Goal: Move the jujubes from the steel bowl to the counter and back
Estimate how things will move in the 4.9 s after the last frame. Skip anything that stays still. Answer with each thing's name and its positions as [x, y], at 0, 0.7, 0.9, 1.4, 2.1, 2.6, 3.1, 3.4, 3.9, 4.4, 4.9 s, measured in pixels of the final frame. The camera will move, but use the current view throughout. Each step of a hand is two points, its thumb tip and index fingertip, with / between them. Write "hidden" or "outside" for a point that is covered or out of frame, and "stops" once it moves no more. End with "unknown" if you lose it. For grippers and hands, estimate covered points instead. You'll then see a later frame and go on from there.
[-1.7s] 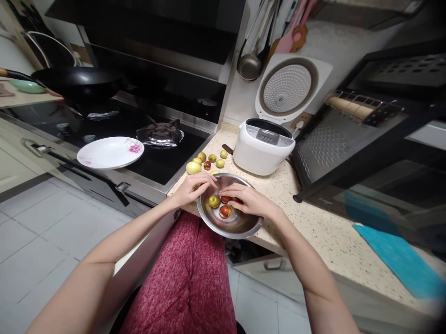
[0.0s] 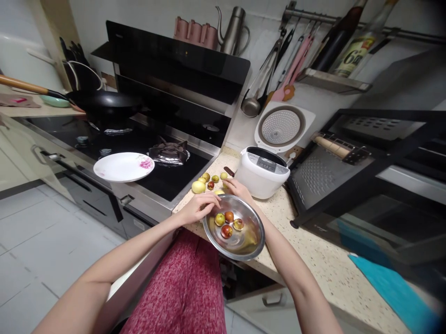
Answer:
green jujube: hidden [238, 221] [236, 226] [234, 232] [231, 227] stops
yellow-green jujube: [224, 175] [224, 175] [224, 175] [224, 175] [224, 175] [230, 179] [238, 183] [250, 198] [224, 228] [219, 230] [219, 230]
right hand: [226, 189]/[221, 183] [239, 226]/[231, 218] [237, 232]/[229, 225] [236, 235]/[227, 234] [237, 187]/[229, 182] [224, 178]/[219, 176] [241, 189]/[234, 181] [249, 206]/[246, 194] [229, 234]/[217, 226] [230, 226]/[220, 222] [221, 182]/[216, 180]

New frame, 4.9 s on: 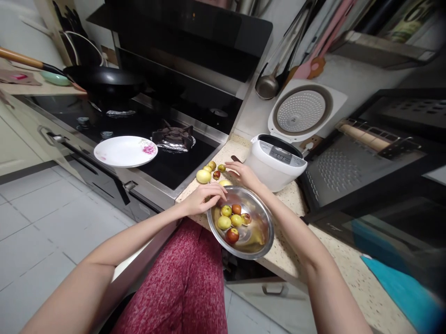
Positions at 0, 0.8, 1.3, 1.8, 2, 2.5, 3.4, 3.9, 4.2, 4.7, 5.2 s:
green jujube: [222, 168] [221, 170] [234, 167] [252, 215] [249, 227] [247, 235] stops
red and yellow jujube: [217, 174] [217, 174] [217, 174] [217, 174] [217, 174] [217, 174] [219, 176] [220, 176] [233, 181] [242, 194] [251, 205]
left hand: [222, 197]/[226, 205] [222, 197]/[226, 204] [223, 197]/[227, 204] [222, 197]/[226, 204] [222, 197]/[226, 204] [222, 196]/[226, 203] [221, 176]/[223, 172] [220, 177]/[224, 176] [227, 184]/[239, 178] [240, 214]/[260, 213] [221, 181]/[227, 180]
right hand: [228, 172]/[222, 169] [223, 174]/[219, 168] [232, 172]/[231, 166] [251, 222]/[247, 210] [249, 235]/[241, 224] [248, 242]/[237, 232] [251, 209]/[247, 209] [254, 205]/[249, 205] [256, 202]/[250, 196] [245, 217]/[245, 203] [251, 210]/[248, 204]

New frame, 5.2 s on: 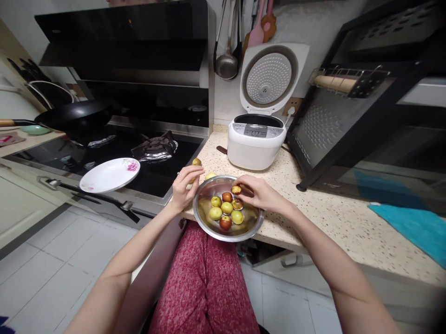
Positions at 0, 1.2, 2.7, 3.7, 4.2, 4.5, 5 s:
red and yellow jujube: [236, 190] [237, 196] hidden [238, 200] stops
yellow-brown jujube: hidden [193, 167] [229, 193] [232, 187] stops
left hand: [199, 176]/[205, 173] [195, 171]/[194, 165] [226, 196]/[227, 187] [198, 175]/[203, 167] [203, 168]/[204, 157] [199, 168]/[200, 163] [206, 166]/[204, 160]
right hand: [238, 195]/[233, 190] [237, 190]/[232, 192] [234, 196]/[223, 190] [236, 192]/[228, 191] [237, 194]/[230, 195] [237, 191]/[229, 192] [241, 183]/[234, 182]

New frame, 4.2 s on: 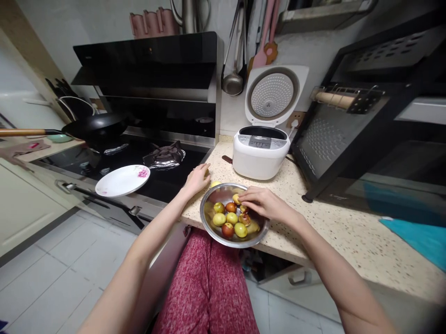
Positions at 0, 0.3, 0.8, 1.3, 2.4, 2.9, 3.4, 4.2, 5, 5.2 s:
brownish green jujube: [207, 172] [204, 173] [207, 169] [229, 195] [228, 198] [224, 197] stops
large pale yellow jujube: [215, 184] [215, 184] [215, 184] [215, 184] hidden hidden [208, 175] [233, 200] [227, 206] [226, 206]
left hand: [208, 176]/[210, 166] [205, 176]/[206, 172] [212, 174]/[210, 168] [235, 203]/[233, 189] [215, 193]/[220, 182] [213, 191]/[220, 184] [211, 183]/[210, 170] [207, 181]/[210, 176] [202, 184]/[204, 176] [205, 182]/[206, 171]
right hand: [242, 203]/[235, 204] [242, 200]/[234, 201] [246, 192]/[239, 190] [243, 204]/[230, 195] [236, 201]/[222, 195] [236, 201]/[227, 198] [240, 195]/[230, 190] [236, 208]/[228, 194] [234, 210]/[226, 198] [236, 203]/[228, 192]

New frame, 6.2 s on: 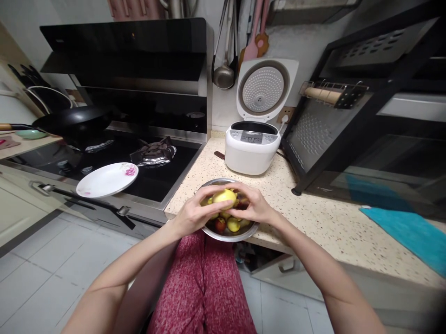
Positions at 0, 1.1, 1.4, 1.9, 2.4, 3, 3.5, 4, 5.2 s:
steel bowl: [228, 211] [228, 211] [228, 211] [228, 210] [228, 209] [233, 200] [235, 184] hidden [224, 167]
large pale yellow jujube: hidden [220, 203] [218, 201] [218, 201] [195, 177] stops
large yellow jujube: [224, 199] [236, 203] [234, 204] [192, 191] stops
left hand: [219, 210]/[232, 203] [203, 210]/[221, 196] [203, 211]/[221, 197] [202, 212]/[221, 197] [207, 238]/[225, 205] [216, 224]/[224, 189] [218, 206]/[215, 172] [216, 196]/[206, 165] [213, 191]/[208, 172]
right hand: [226, 210]/[222, 189] [240, 212]/[230, 197] [236, 216]/[228, 197] [244, 188]/[241, 184] [245, 184]/[246, 187] [244, 187]/[260, 195] [251, 170]/[256, 177] unknown

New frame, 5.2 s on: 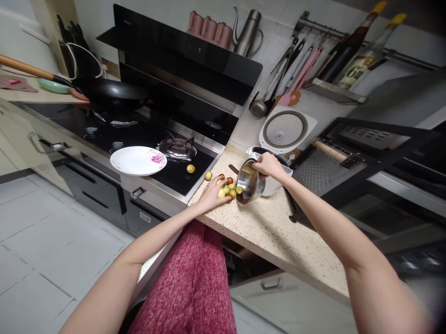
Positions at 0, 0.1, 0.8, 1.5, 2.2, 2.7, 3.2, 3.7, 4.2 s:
steel bowl: [250, 182] [252, 182] [257, 214] [240, 230] [229, 254] [219, 268] [208, 273] [218, 297] [230, 233]
left hand: [231, 199]/[230, 181] [232, 199]/[230, 181] [230, 197]/[227, 180] [229, 195]/[227, 179] [230, 194]/[229, 179] [213, 312]/[228, 284] [205, 249]/[213, 239] [215, 255]/[220, 256] [219, 209]/[216, 199]
right hand: [256, 167]/[257, 172] [257, 169]/[258, 174] [275, 206]/[285, 218] [257, 218]/[268, 230] [235, 199]/[231, 190] [231, 197]/[226, 193] [232, 199]/[226, 194] [236, 198]/[231, 192] [247, 191]/[243, 183]

